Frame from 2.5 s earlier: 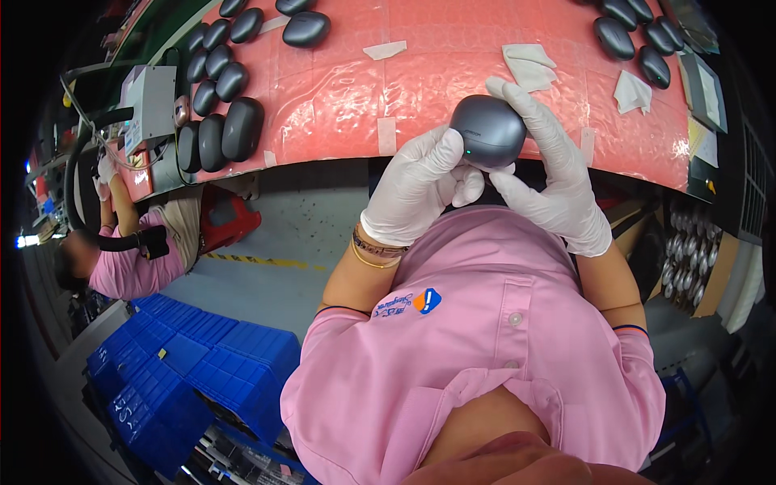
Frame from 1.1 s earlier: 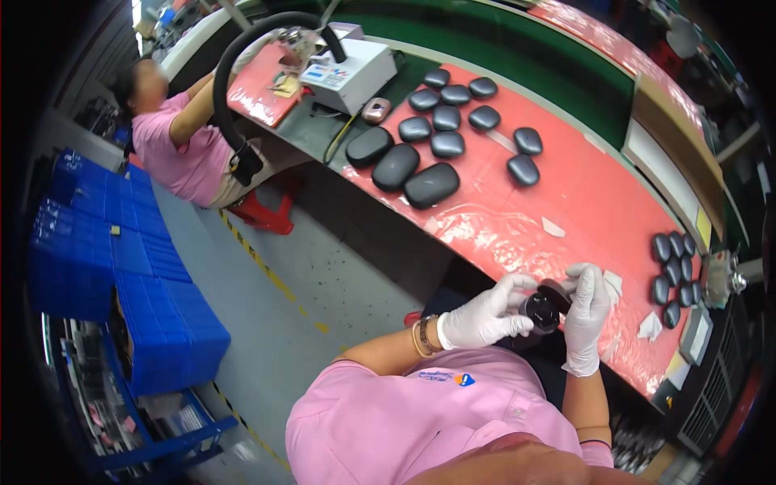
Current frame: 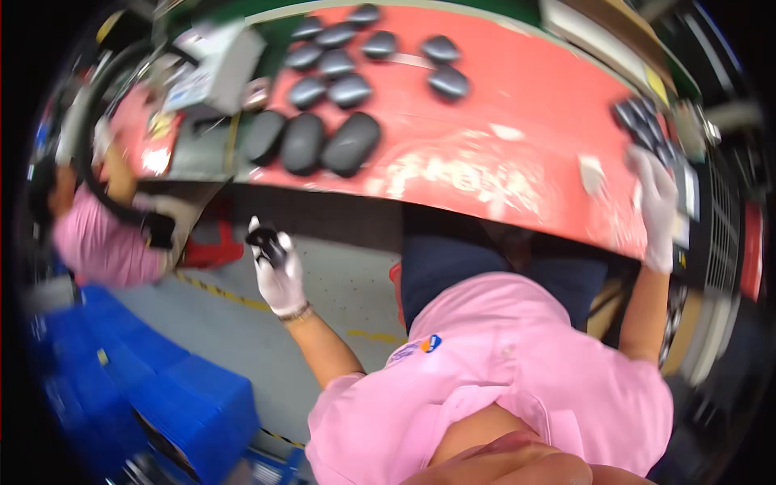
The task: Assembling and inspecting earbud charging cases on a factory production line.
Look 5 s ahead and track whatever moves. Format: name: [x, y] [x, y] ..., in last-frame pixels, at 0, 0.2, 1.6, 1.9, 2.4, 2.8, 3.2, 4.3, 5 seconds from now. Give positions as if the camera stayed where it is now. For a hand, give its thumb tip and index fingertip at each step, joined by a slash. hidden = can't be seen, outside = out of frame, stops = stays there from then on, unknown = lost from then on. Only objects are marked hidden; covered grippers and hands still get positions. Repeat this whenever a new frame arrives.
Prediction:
dark gray earbud charging case: [267, 245] [448, 226] [549, 214] [554, 198] [552, 199] [554, 204] [554, 204] [564, 212] [555, 204]
white wiping cloth: [590, 173] [590, 173] [592, 210] [581, 199] [565, 197] [591, 199] [568, 208] [578, 214] [568, 213]
left hand: [258, 260]/[253, 226] [454, 263]/[436, 179] [560, 247]/[550, 180] [554, 230]/[554, 166] [550, 225]/[556, 172] [549, 227]/[554, 175] [539, 230]/[560, 181] [547, 229]/[573, 190] [550, 225]/[561, 183]
right hand: [641, 162]/[630, 154] [610, 181]/[606, 166] [598, 227]/[590, 208] [584, 225]/[585, 197] [564, 225]/[570, 191] [599, 222]/[591, 197] [569, 231]/[566, 202] [587, 224]/[578, 212] [575, 240]/[566, 214]

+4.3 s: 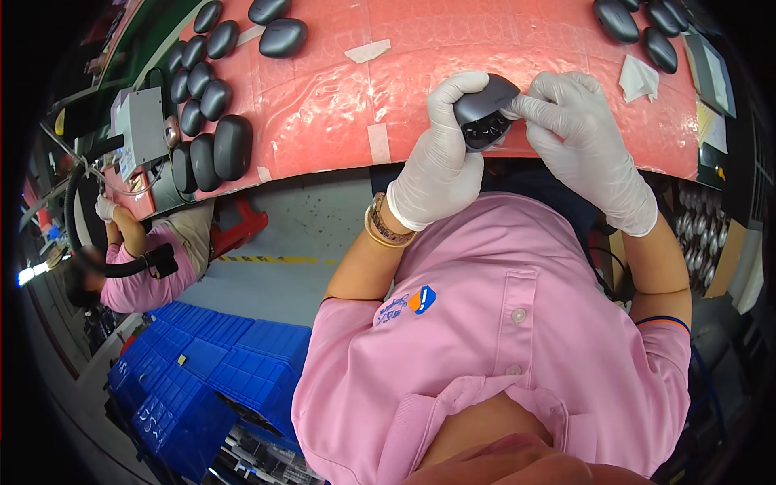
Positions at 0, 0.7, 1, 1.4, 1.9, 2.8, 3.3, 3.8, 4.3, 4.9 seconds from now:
dark gray earbud charging case: [486, 113] [463, 107] [469, 109] [485, 104] [434, 90] [419, 80] [436, 89] [438, 94] [461, 107] [475, 96]
white wiping cloth: [510, 110] [493, 113] [487, 132] [500, 129] [541, 82] [555, 111] [534, 101] [531, 92] [500, 87] [477, 120]
left hand: [477, 140]/[480, 80] [477, 134]/[449, 77] [483, 141]/[453, 89] [506, 147]/[476, 98] [457, 134]/[409, 52] [439, 120]/[414, 56] [463, 125]/[411, 53] [460, 131]/[404, 52] [469, 161]/[447, 74] [439, 113]/[453, 69]
right hand: [537, 121]/[511, 107] [525, 146]/[484, 117] [489, 168]/[469, 135] [507, 164]/[478, 142] [568, 116]/[551, 90] [600, 125]/[608, 118] [555, 87]/[555, 72] [549, 117]/[531, 86] [526, 121]/[499, 84] [504, 151]/[469, 121]

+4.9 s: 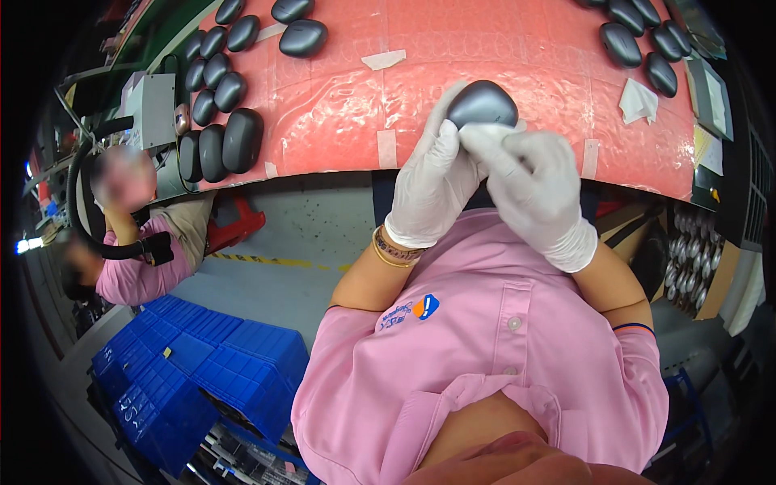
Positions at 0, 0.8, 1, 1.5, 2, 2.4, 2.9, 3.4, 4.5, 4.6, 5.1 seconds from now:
dark gray earbud charging case: [483, 109] [482, 137] [477, 135] [478, 136] [545, 85] [598, 44] stops
dark gray earbud charging case: [303, 38] [303, 38] [303, 38] [303, 38] [308, 36] [390, 72] [512, 158] [497, 178] [198, 231] [208, 231] [426, 159]
white wiping cloth: [483, 132] [508, 95] [501, 86] [501, 86] [501, 86] [501, 86] [501, 86] [501, 86] [501, 86] [501, 86] [508, 80]
crumpled white cloth: [638, 101] [638, 101] [638, 101] [638, 101] [638, 101] [638, 101] [638, 101] [638, 101] [665, 126] stops
left hand: [447, 123]/[463, 83] [490, 176]/[434, 89] [415, 120]/[473, 97] [412, 116]/[475, 103] [304, 41]/[283, 24] [198, 60]/[174, 64] [499, 191]/[456, 108] [483, 222]/[451, 145] [197, 221]/[196, 215] [203, 224]/[203, 217] [404, 198]/[434, 127]
right hand: [506, 164]/[475, 132] [536, 114]/[505, 84] [510, 162]/[498, 87] [495, 171]/[479, 102] [552, 115]/[551, 62] [608, 67]/[627, 38] [509, 152]/[501, 128] [527, 116]/[499, 135] [659, 123]/[662, 104] [609, 114]/[608, 88] [539, 99]/[503, 77]

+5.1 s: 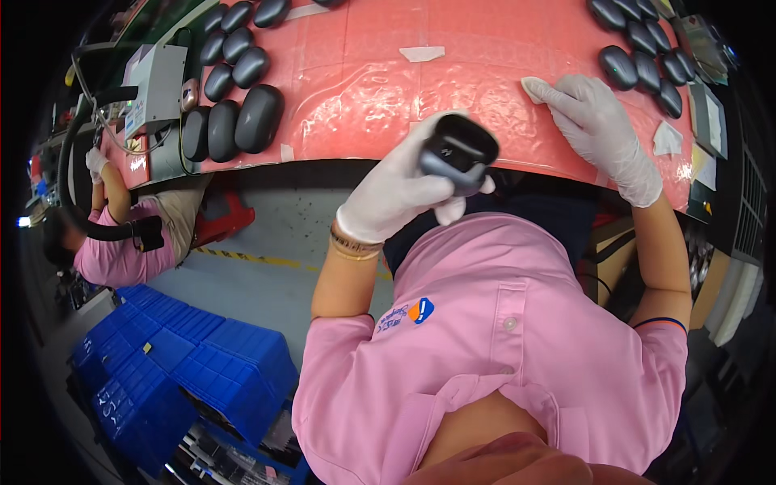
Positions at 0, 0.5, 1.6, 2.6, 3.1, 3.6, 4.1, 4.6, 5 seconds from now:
dark gray earbud charging case: [458, 154] [520, 144] [518, 120] stops
white wiping cloth: [533, 89] [512, 111] [546, 131] [543, 119] [557, 122] [513, 121] [535, 122] [559, 129] [553, 124]
left hand: [445, 186]/[466, 125] [517, 157]/[522, 125] [520, 164]/[497, 77] [513, 161]/[497, 84] [515, 162]/[495, 80] [510, 158]/[504, 84] stops
right hand: [558, 108]/[530, 85] [534, 133]/[517, 116] [562, 163]/[547, 123] [570, 151]/[551, 112] [579, 152]/[559, 113] [537, 159]/[515, 116] [553, 149]/[536, 116] [584, 153]/[561, 122] [569, 157]/[556, 122]

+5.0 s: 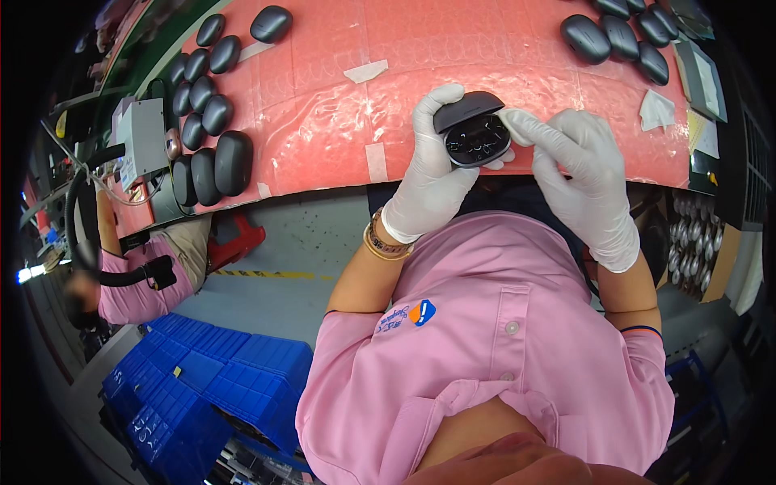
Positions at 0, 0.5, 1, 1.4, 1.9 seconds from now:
dark gray earbud charging case: [473, 130] [468, 135] [471, 144] [496, 135] [471, 131]
white wiping cloth: [513, 124] [484, 127] [495, 136] [523, 141] [488, 132]
left hand: [481, 164]/[458, 91] [479, 171]/[459, 101] [477, 173]/[461, 107] [470, 167]/[487, 106] [473, 166]/[455, 92]
right hand: [540, 155]/[515, 122] [504, 156]/[492, 134] [524, 164]/[504, 136] [546, 149]/[525, 139] [526, 165]/[488, 126]

